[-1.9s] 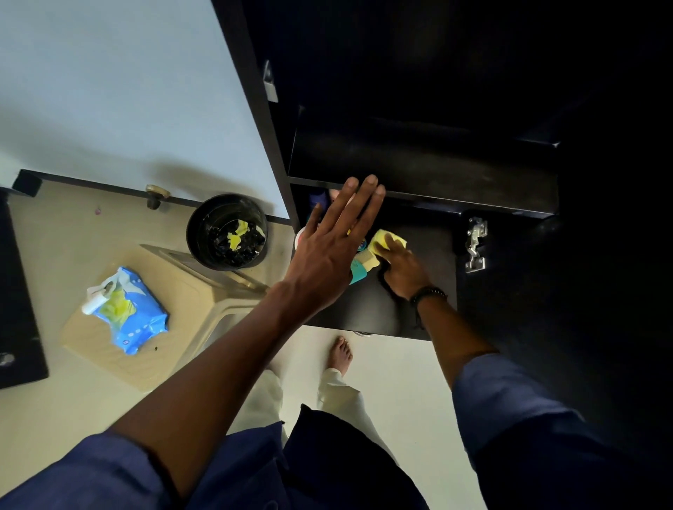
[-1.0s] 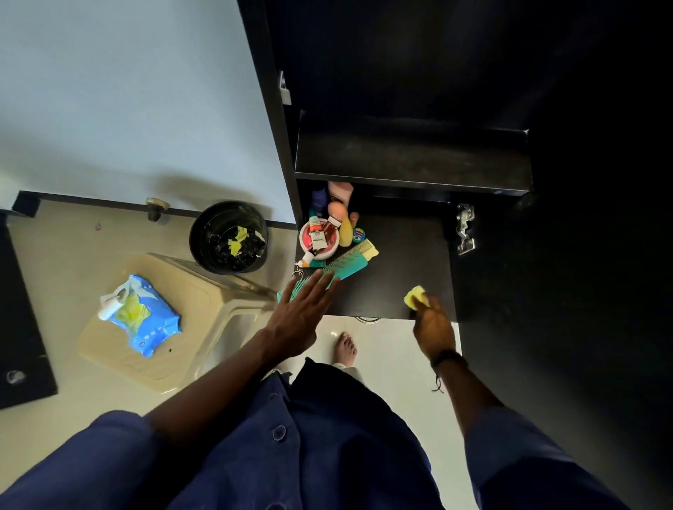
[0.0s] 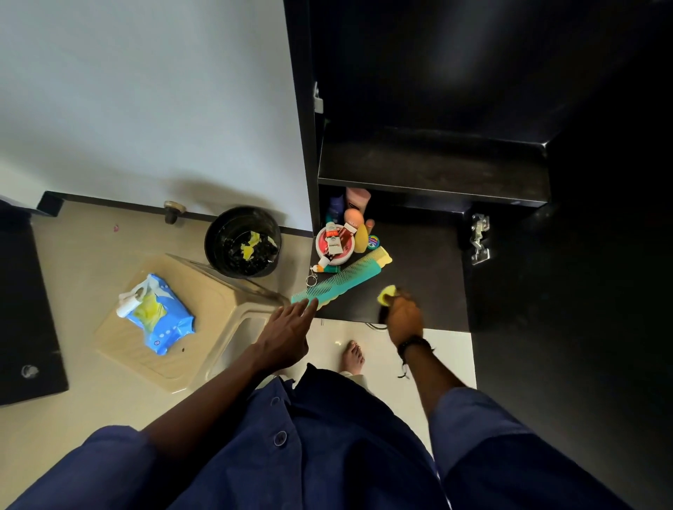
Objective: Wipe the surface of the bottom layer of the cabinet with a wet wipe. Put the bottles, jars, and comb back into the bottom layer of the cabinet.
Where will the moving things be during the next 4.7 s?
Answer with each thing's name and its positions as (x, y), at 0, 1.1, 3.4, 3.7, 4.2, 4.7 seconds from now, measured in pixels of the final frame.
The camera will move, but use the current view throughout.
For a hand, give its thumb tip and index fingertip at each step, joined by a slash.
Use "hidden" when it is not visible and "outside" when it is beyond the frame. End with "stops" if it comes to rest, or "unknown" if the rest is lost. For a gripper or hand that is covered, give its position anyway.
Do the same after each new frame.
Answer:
yellow wet wipe: (387, 295) (371, 141) stops
blue bottle: (336, 206) (336, 206) (446, 219) (441, 216) stops
pink lotion bottle: (359, 198) (359, 198) (458, 227) (459, 223) stops
left hand: (303, 333)/(316, 293) (332, 267)/(334, 221) (453, 214)/(442, 209) (421, 225)/(420, 211) (365, 257)/(376, 227) (352, 239)/(361, 213)
right hand: (391, 304)/(391, 296) (372, 184)/(373, 176) (475, 234)/(485, 212) (454, 237)/(469, 217) (365, 271)/(382, 245) (361, 246)/(372, 221)

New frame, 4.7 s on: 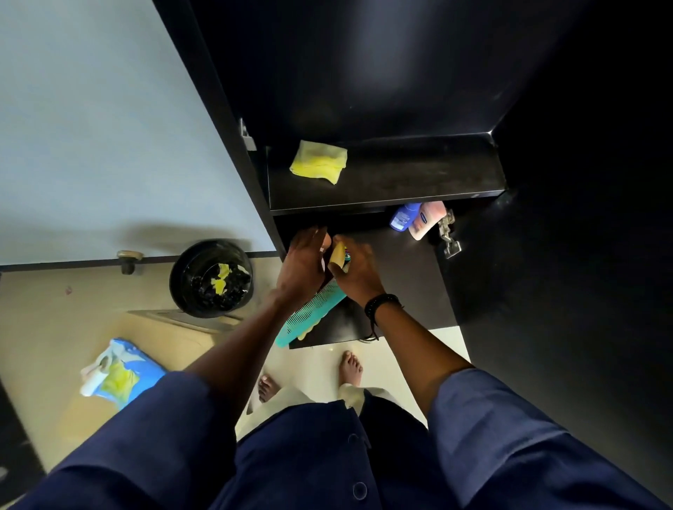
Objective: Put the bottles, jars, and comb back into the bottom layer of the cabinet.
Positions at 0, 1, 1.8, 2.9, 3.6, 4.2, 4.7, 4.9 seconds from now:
peach bottle: (326, 241) (378, 237) (416, 230) (410, 235) stops
yellow bottle: (338, 256) (413, 253) (430, 239) stops
slim orange-capped bottle: (337, 241) (337, 241) (337, 241) (361, 223) (415, 264) (431, 260) stops
left hand: (321, 261)/(325, 232) (369, 256)/(381, 232) (422, 236)/(416, 223) (346, 271)/(340, 237) (380, 293)/(381, 259) (393, 297)/(389, 263) (391, 300)/(387, 266) (384, 302)/(380, 265)
right hand: (332, 266)/(339, 237) (424, 255)/(420, 247) (441, 250)/(428, 239) (360, 244)/(356, 228) (415, 262)/(415, 248) (442, 263)/(434, 255) (440, 265)/(431, 257) (430, 271)/(423, 258)

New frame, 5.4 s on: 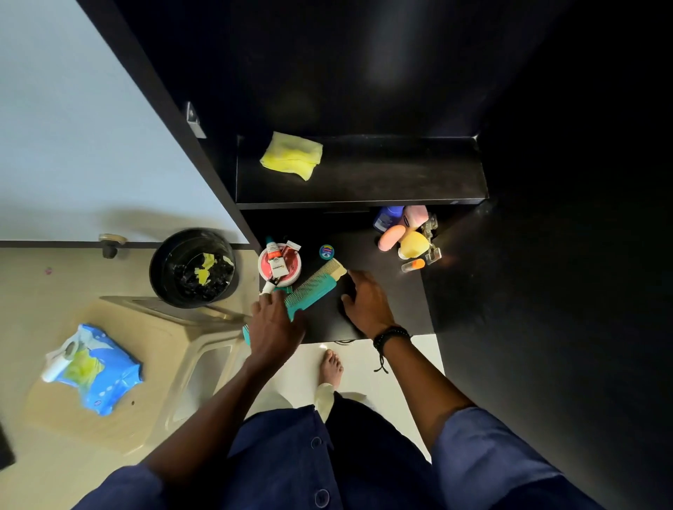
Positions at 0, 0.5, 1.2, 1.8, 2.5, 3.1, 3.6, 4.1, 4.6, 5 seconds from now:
teal and cream comb pair: (300, 298) (297, 296) (344, 323) (378, 327) (393, 303) (390, 296) (396, 297) stops
small round blue jar: (327, 251) (327, 251) (327, 251) (327, 251) (327, 251) (327, 251) (327, 251) (327, 253) (337, 264) (396, 285)
white tube with teal cap: (276, 259) (276, 259) (276, 259) (276, 259) (276, 259) (276, 259) (281, 254) (286, 250) (292, 245) (353, 263)
flat red and white tube: (285, 261) (285, 261) (285, 261) (285, 261) (285, 261) (285, 261) hidden hidden hidden (270, 295)
left hand: (297, 312)/(279, 294) (271, 330)/(258, 322) (307, 341)/(301, 331) (363, 356)/(352, 342) (390, 346)/(392, 320) (346, 311)/(343, 282) (298, 282)/(292, 243) (276, 268)/(283, 255) (297, 258)/(281, 228) (356, 259)/(340, 239)
right hand: (345, 293)/(347, 270) (327, 295)/(330, 268) (370, 319)/(378, 307) (378, 326)/(390, 316) (403, 324)/(406, 295) (375, 311)/(383, 284) (331, 279)/(326, 244) (333, 270)/(328, 248) (341, 266)/(339, 251) (393, 285)/(398, 274)

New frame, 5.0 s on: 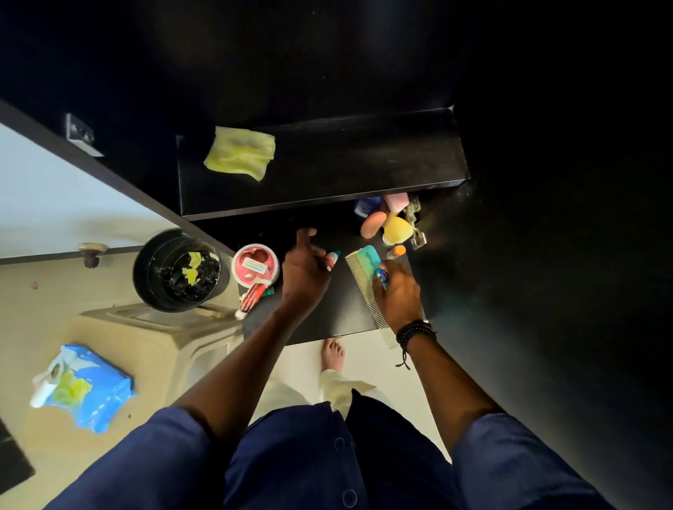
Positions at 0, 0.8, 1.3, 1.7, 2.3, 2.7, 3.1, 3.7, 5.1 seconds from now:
small round blue jar: (382, 276) (398, 271) stops
white tube with teal cap: (331, 260) (346, 234) stops
flat red and white tube: (250, 299) hidden hidden (287, 341) stops
round white jar with pink lid: (256, 266) (256, 266) (256, 266) (254, 267) (303, 269) (347, 262) stops
small green and orange tube: (267, 291) (267, 291) (267, 291) (267, 291) (267, 291) (267, 291) (267, 291) (293, 277) (376, 245)
metal key ring: hidden hidden hidden hidden hidden hidden hidden (299, 315) (349, 279)
left hand: (335, 254)/(316, 234) (348, 246)/(337, 223) (310, 283)/(311, 253) (243, 289)/(227, 270) (293, 291)/(294, 271) (335, 282)/(336, 262) (291, 296)/(289, 266) (296, 282)/(289, 283) (272, 310)/(273, 288)
right hand: (378, 276)/(383, 264) (382, 286)/(391, 272) (335, 292)/(342, 274) (280, 300)/(287, 261) (308, 285)/(312, 264) (346, 280)/(352, 257) (350, 284)/(366, 258) (306, 314)/(317, 284) (323, 282)/(338, 258)

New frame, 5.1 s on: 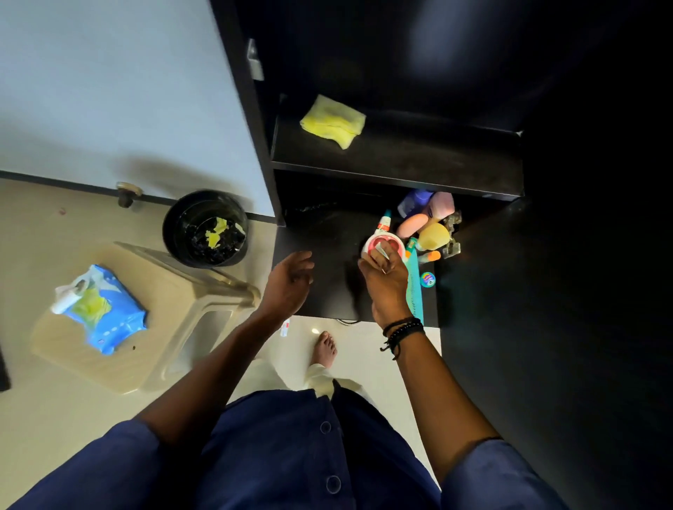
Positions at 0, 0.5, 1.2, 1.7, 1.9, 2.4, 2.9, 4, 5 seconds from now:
flat red and white tube: (285, 327) (285, 327) (285, 327) (285, 327) (285, 327) (282, 321) (283, 321) (222, 300) (408, 263)
left hand: (305, 276)/(310, 257) (183, 320)/(190, 294) (226, 334)/(231, 323) (247, 328)/(249, 318) (245, 330)/(248, 320) (244, 338)/(247, 329) (242, 339)/(242, 331) (229, 323)/(228, 312) (347, 296)/(349, 292)
right hand: (360, 262)/(376, 244) (221, 306)/(245, 271) (258, 331)/(269, 317) (273, 331)/(278, 322) (276, 333)/(275, 328) (273, 335)/(277, 328) (278, 318)/(286, 317) (225, 310)/(223, 299) (407, 276)/(412, 269)

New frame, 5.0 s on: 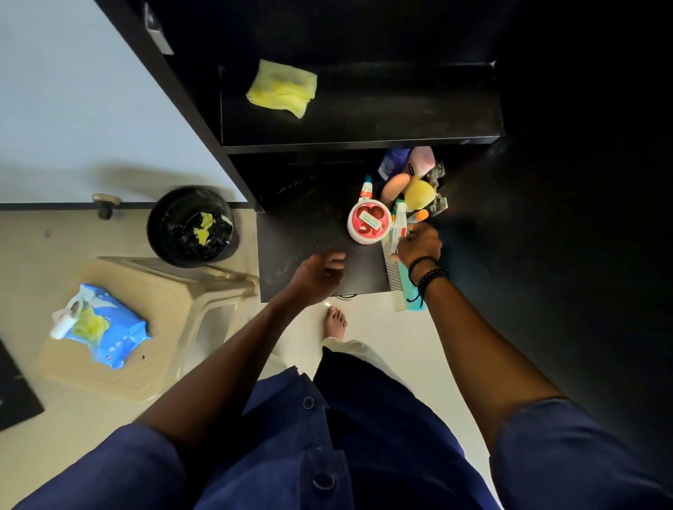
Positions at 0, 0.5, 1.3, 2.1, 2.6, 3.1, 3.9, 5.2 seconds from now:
yellow wet wipe: (282, 87) (282, 87) (278, 93) (299, 238) (311, 187) (291, 258) (306, 241) (308, 248)
left hand: (339, 272)/(342, 267) (320, 258)/(322, 239) (249, 218)/(252, 180) (251, 167)/(285, 121) (240, 160)/(292, 123) (262, 166)/(289, 123) (265, 165)/(288, 123) (260, 170)/(290, 123)
right hand: (399, 240)/(403, 233) (390, 240)/(398, 226) (283, 107)/(285, 73) (310, 258)/(305, 244) (289, 202)/(306, 181) (273, 285)/(294, 268) (284, 260)/(310, 250) (285, 262)/(307, 248)

